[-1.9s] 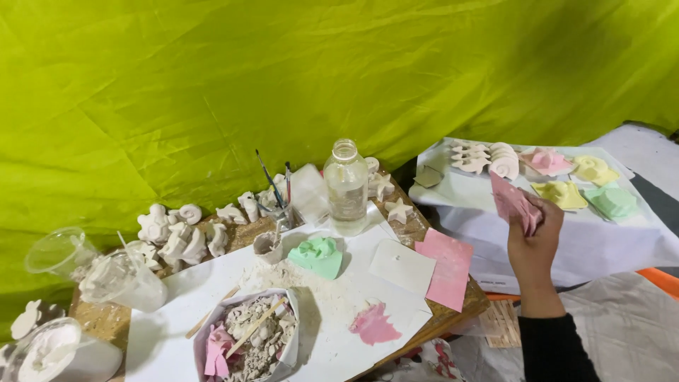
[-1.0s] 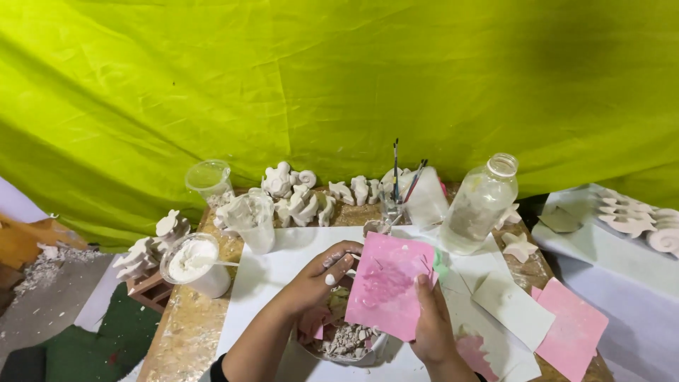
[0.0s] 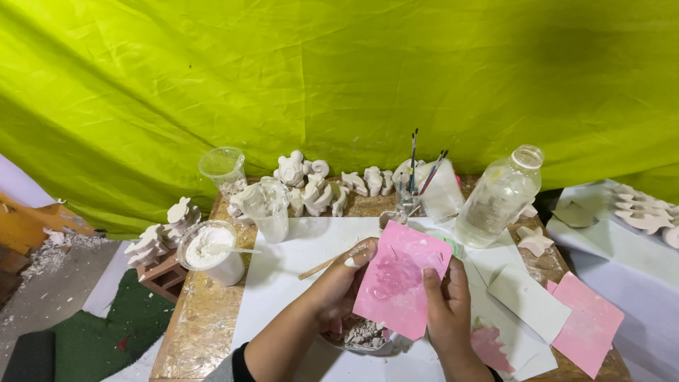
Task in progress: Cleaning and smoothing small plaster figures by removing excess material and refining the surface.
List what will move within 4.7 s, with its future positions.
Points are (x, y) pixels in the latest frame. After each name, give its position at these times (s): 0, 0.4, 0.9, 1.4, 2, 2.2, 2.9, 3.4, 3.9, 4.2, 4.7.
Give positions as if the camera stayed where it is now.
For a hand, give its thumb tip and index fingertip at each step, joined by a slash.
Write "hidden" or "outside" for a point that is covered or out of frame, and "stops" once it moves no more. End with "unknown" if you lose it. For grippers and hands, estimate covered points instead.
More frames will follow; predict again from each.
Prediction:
stained pink sheet: (402, 279) (450, 272) (532, 301) (533, 287) (537, 301) stops
pink silicone mold: hidden (383, 254) (365, 239) (359, 237) (368, 245) (360, 243) (359, 241) (361, 243) (363, 243) (366, 242) (360, 243)
small white plaster figure: hidden (385, 254) (367, 239) (361, 235) (370, 244) (363, 240) (359, 242) (359, 245) (360, 248) (358, 250) (351, 251)
left hand: (375, 247)/(387, 255) (366, 238)/(364, 235) (347, 231)/(343, 222) (342, 229)/(343, 224) (350, 228)/(344, 217) (343, 227)/(350, 224) (342, 219)/(341, 228) (339, 222)/(338, 228) (339, 225)/(340, 229) (342, 224)/(344, 229) (340, 219)/(343, 228)
right hand: (429, 272)/(432, 253) (488, 274)/(491, 273) (562, 283)/(567, 281) (530, 307)/(523, 300) (426, 273)/(429, 246) (384, 241)/(395, 223) (368, 253)/(387, 255) (373, 255)/(393, 254) (379, 254)/(395, 253) (385, 257)/(399, 254) (375, 260)/(386, 257)

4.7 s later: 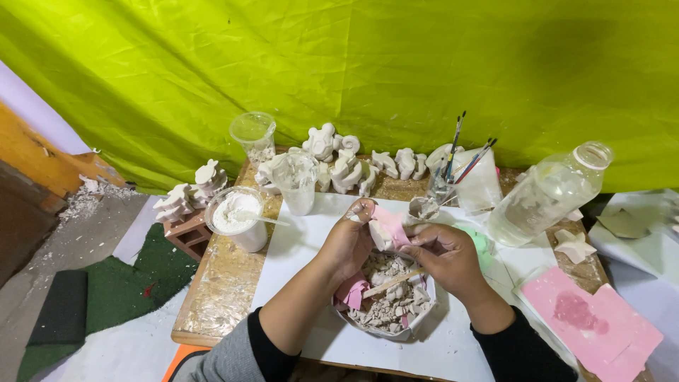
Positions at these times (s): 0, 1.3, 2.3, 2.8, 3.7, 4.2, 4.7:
pink silicone mold: (390, 228) (373, 242) (413, 221) (440, 215) (425, 225) (424, 229) (437, 237)
small white plaster figure: (380, 236) (352, 253) (388, 246) (390, 241) (385, 250) hidden hidden
left hand: (371, 201)/(374, 211) (371, 207)/(371, 223) (395, 234)/(400, 205) (387, 220)/(403, 205) (404, 228)/(403, 227) (400, 225)/(399, 226) (409, 234)/(405, 234)
right hand: (405, 249)/(418, 246) (397, 266)/(398, 259) (446, 225)/(450, 226) (474, 211)/(474, 210) (436, 225)/(460, 199) (442, 223)/(451, 200) (452, 228)/(460, 201)

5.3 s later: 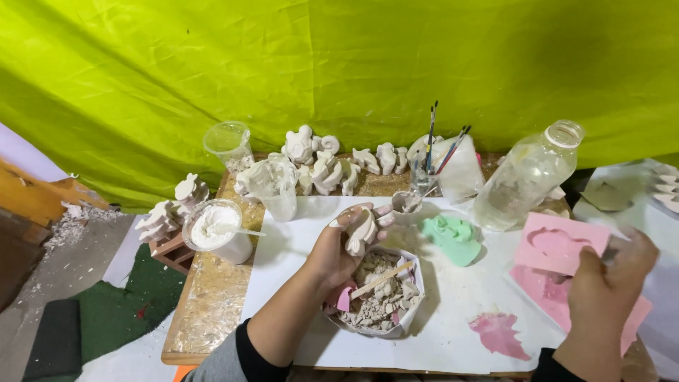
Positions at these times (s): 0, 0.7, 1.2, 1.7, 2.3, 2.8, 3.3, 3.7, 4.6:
pink silicone mold: (559, 244) (542, 258) (549, 263) (564, 280) stops
green silicone mold: (452, 238) (452, 238) (452, 238) (443, 238) (438, 242) (441, 247) (444, 246) (475, 234) (508, 249)
left hand: (360, 215)/(373, 211) (360, 216)/(371, 211) (354, 212)/(365, 209) stops
right hand: (590, 251)/(622, 231) (549, 259)/(555, 265) (540, 261)/(554, 273) (445, 263)/(452, 235) (437, 264)/(444, 232) (432, 264)/(450, 249) (442, 263)/(449, 231) (474, 248)/(479, 214) (504, 230)/(519, 235)

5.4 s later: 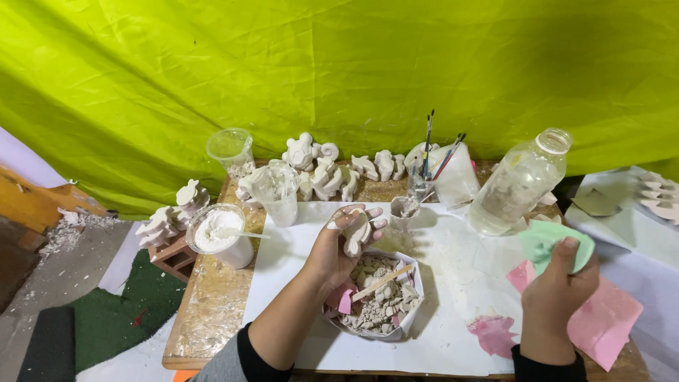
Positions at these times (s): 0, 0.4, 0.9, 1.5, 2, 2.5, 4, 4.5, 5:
small white plaster figure: (358, 232) (356, 229) (356, 227) (338, 220) (345, 225) (348, 225) (365, 236) stops
green silicone mold: (555, 246) (527, 250) (538, 258) stops
wooden popsicle stick: (382, 283) (382, 283) (382, 283) (367, 294) (387, 234) (384, 247) (374, 249) (382, 239) (376, 243)
left hand: (356, 215)/(365, 214) (350, 211)/(364, 210) (352, 210)/(364, 204) (332, 204)/(348, 203) (336, 207)/(356, 206) (342, 208)/(358, 205) (363, 222)/(381, 229) (353, 210)/(380, 226) (348, 209)/(381, 225)
right hand: (565, 235)/(559, 237) (499, 251)/(549, 246) (444, 246)/(455, 234) (372, 293)/(371, 285) (404, 245)/(398, 229) (396, 245)/(384, 241) (382, 256)/(379, 249) (387, 251)/(384, 240) (383, 254)/(380, 245)

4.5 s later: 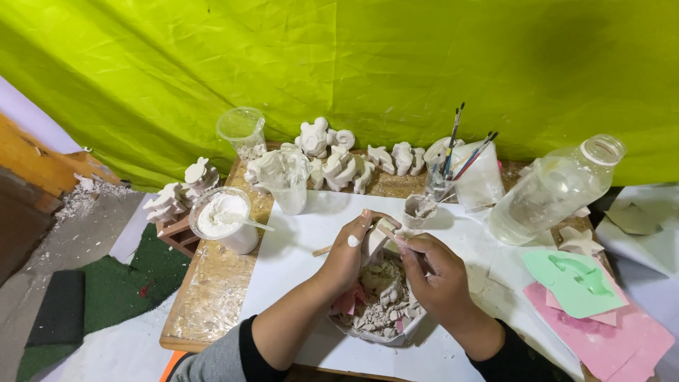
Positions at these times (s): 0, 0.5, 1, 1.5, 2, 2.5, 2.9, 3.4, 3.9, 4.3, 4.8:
wooden popsicle stick: (397, 240) (390, 243) (391, 243) (388, 251) (382, 253) (397, 251) (393, 248) (388, 257) (409, 238) (403, 240) (396, 245)
left hand: (369, 208)/(397, 227) (363, 206)/(398, 225) (365, 204)/(402, 227) (363, 205)/(382, 212) (354, 200)/(401, 232) (355, 196)/(402, 238) (357, 198)/(404, 232) (373, 205)/(404, 230) (375, 210)/(398, 238) (380, 216)/(401, 226) (381, 216)/(401, 228)
right hand: (402, 255)/(400, 243) (398, 257)/(395, 247) (400, 257)/(395, 247) (395, 262)/(389, 256) (391, 265)/(387, 261) (397, 261)/(392, 256) (396, 261)/(392, 256) (395, 263)/(389, 260) (414, 247)/(411, 242) (413, 253)/(409, 251) (407, 257)/(404, 257)

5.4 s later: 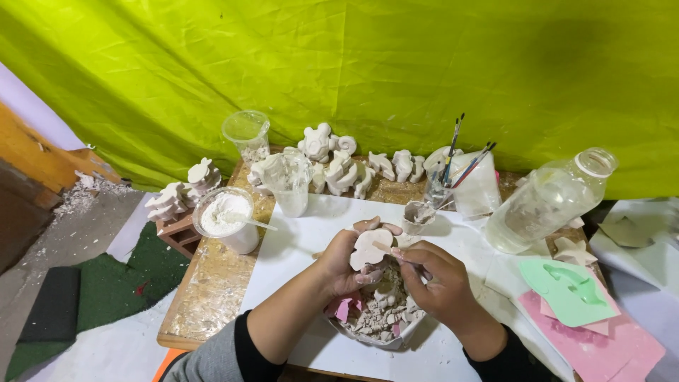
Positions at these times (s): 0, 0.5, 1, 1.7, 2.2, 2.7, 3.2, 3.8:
wooden popsicle stick: (393, 251) (391, 252) (386, 253) (382, 262) (379, 258) (373, 265) (386, 255) (397, 246)
left hand: (379, 220)/(398, 232) (378, 219)/(397, 230) (376, 217)/(395, 228) (372, 218)/(392, 226) (363, 216)/(386, 219) (354, 207)/(383, 219) (348, 204)/(384, 220) (372, 214)/(389, 228)
right hand: (403, 262)/(398, 260) (402, 264)/(396, 258) (395, 267)/(390, 263) (390, 270)/(383, 265) (387, 269)/(383, 265) (379, 275)/(376, 271) (391, 266)/(388, 261) (401, 258)/(398, 249)

